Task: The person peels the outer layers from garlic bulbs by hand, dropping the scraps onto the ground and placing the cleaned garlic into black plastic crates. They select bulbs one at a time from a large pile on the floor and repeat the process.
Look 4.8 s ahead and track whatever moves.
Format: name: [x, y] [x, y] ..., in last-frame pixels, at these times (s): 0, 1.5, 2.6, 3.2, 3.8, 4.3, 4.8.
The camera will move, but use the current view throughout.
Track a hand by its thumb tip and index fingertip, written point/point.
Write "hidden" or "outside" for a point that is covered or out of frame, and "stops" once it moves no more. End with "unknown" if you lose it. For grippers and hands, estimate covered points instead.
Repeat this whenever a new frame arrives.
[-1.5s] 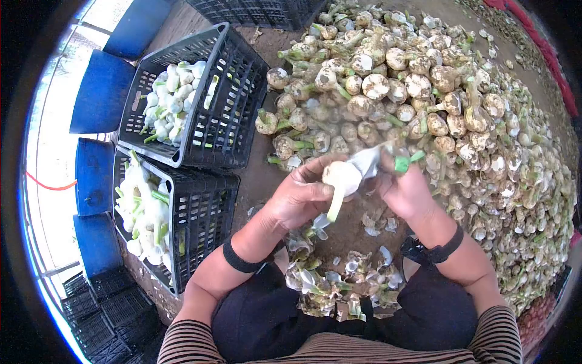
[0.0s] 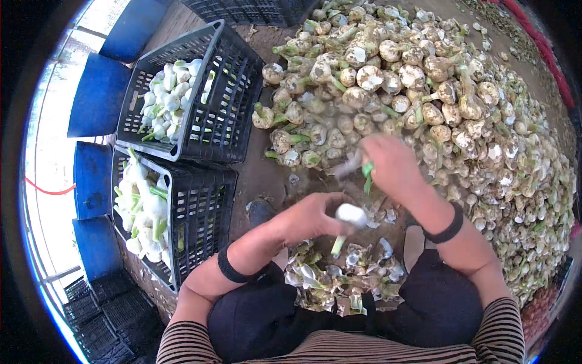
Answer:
small knife with green-wrapped handle: [367, 170] [364, 173] [419, 129] [357, 181] [356, 199] [374, 222] [365, 192]
large garlic bulb with green stem: hidden [331, 165] [331, 172] [321, 169] [325, 179] [335, 197] [134, 155]
left hand: [353, 228]/[355, 204] [347, 188]/[326, 147] [322, 170]/[337, 151] [317, 163]/[333, 158] [332, 181]/[336, 171] [341, 221]/[338, 178] [131, 174]/[148, 144]
right hand: [371, 164]/[369, 156] [348, 162]/[349, 153] [396, 124]/[386, 118] [346, 173]/[345, 163] [357, 184]/[356, 173] [380, 208]/[374, 194] [347, 187]/[339, 177]

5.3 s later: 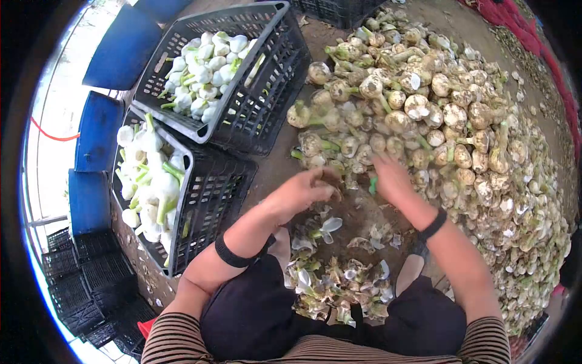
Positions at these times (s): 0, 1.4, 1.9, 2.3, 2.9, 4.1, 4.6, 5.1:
small knife with green-wrapped handle: [373, 184] [406, 209] [420, 187] [391, 218] [386, 213] [350, 215] [391, 210] [408, 202]
garlic bulb with thick green stem: hidden [371, 188] [371, 194] [354, 187] [358, 202] hidden hidden hidden
small garlic bulb with green stem: hidden hidden hidden hidden hidden [326, 195] [364, 195] [380, 187]
left hand: [335, 187]/[338, 183] [360, 177]/[371, 173] [363, 198]/[373, 178] [347, 184]/[354, 168] [367, 208]/[364, 189] [318, 197]/[320, 179] [368, 216]/[362, 176] [374, 178]/[377, 168]
right hand: [377, 172]/[373, 157] [394, 196]/[398, 176] [408, 173]/[403, 162] [379, 217]/[383, 197] [391, 199]/[389, 192] [352, 212]/[343, 203] [379, 197]/[380, 182] [399, 186]/[398, 174]

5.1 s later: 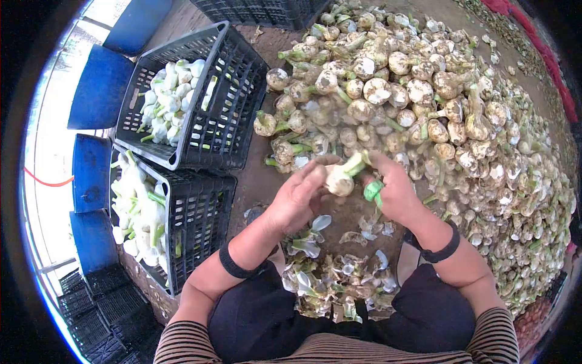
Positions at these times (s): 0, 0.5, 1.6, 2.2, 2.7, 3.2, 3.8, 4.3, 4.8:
small knife with green-wrapped handle: [372, 190] [367, 186] [371, 245] [347, 218] [352, 206] [346, 210] [365, 222] [354, 213] [381, 201]
small garlic bulb with green stem: [339, 180] [333, 173] [317, 187] [318, 186] [318, 186] [319, 187] [329, 206] [318, 192] hidden
left hand: [326, 172]/[336, 162] [344, 189]/[328, 156] [307, 193]/[320, 169] [318, 189]/[323, 169] [313, 184]/[320, 169] [322, 188]/[323, 173] [330, 225]/[322, 186] [307, 205]/[305, 162] [302, 155]/[315, 150]
right hand: [358, 176]/[356, 163] [349, 181]/[347, 173] [359, 230]/[361, 207] [342, 206]/[346, 193] [340, 197]/[345, 182] [348, 197]/[346, 189] [368, 219]/[364, 206] [351, 215]/[345, 209] [389, 198]/[391, 191]

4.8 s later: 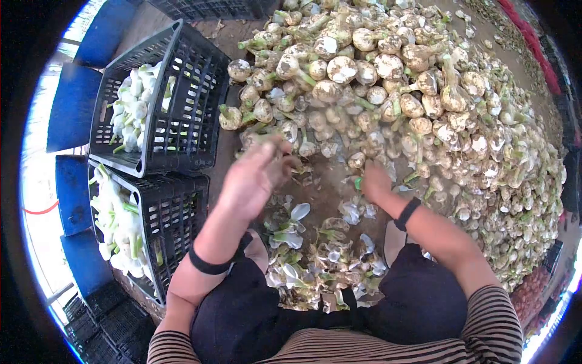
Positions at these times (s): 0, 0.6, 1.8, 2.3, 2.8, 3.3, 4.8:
small knife with green-wrapped handle: [358, 183] [336, 198] [345, 197] [352, 178] [348, 190] [353, 165] [345, 177]
garlic bulb with slender stem: [356, 161] [304, 170] [309, 172] [310, 170] [303, 169] [308, 177] [303, 179]
left hand: [263, 145]/[278, 138] [299, 193]/[300, 161] [295, 184]/[307, 160] [301, 186]/[311, 156] [293, 182]/[304, 152] [292, 192]/[302, 161] [300, 191]/[303, 169]
right hand: [367, 179]/[368, 172] [323, 185]/[326, 165] [328, 182]/[334, 167] [339, 171]/[340, 162] [333, 183]/[332, 155] [331, 157]/[327, 153] [336, 169]/[343, 164]

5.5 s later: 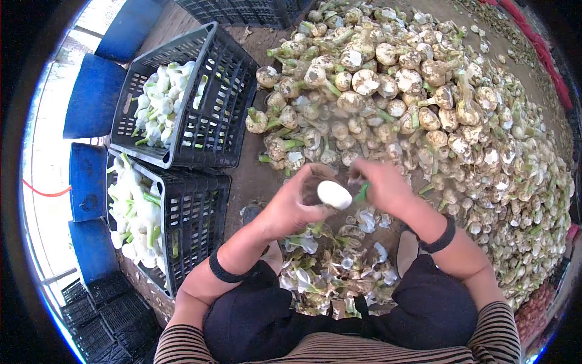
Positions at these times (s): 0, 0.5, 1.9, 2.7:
small knife with green-wrapped handle: [361, 193] [356, 176] [368, 185] [377, 187]
left hand: [332, 205]/[331, 176] [257, 133]/[276, 131] [341, 189]/[328, 148] [338, 178]/[339, 152]
right hand: [366, 187]/[356, 176] [361, 164]/[355, 154] [345, 175]/[347, 159] [354, 179]/[355, 155]

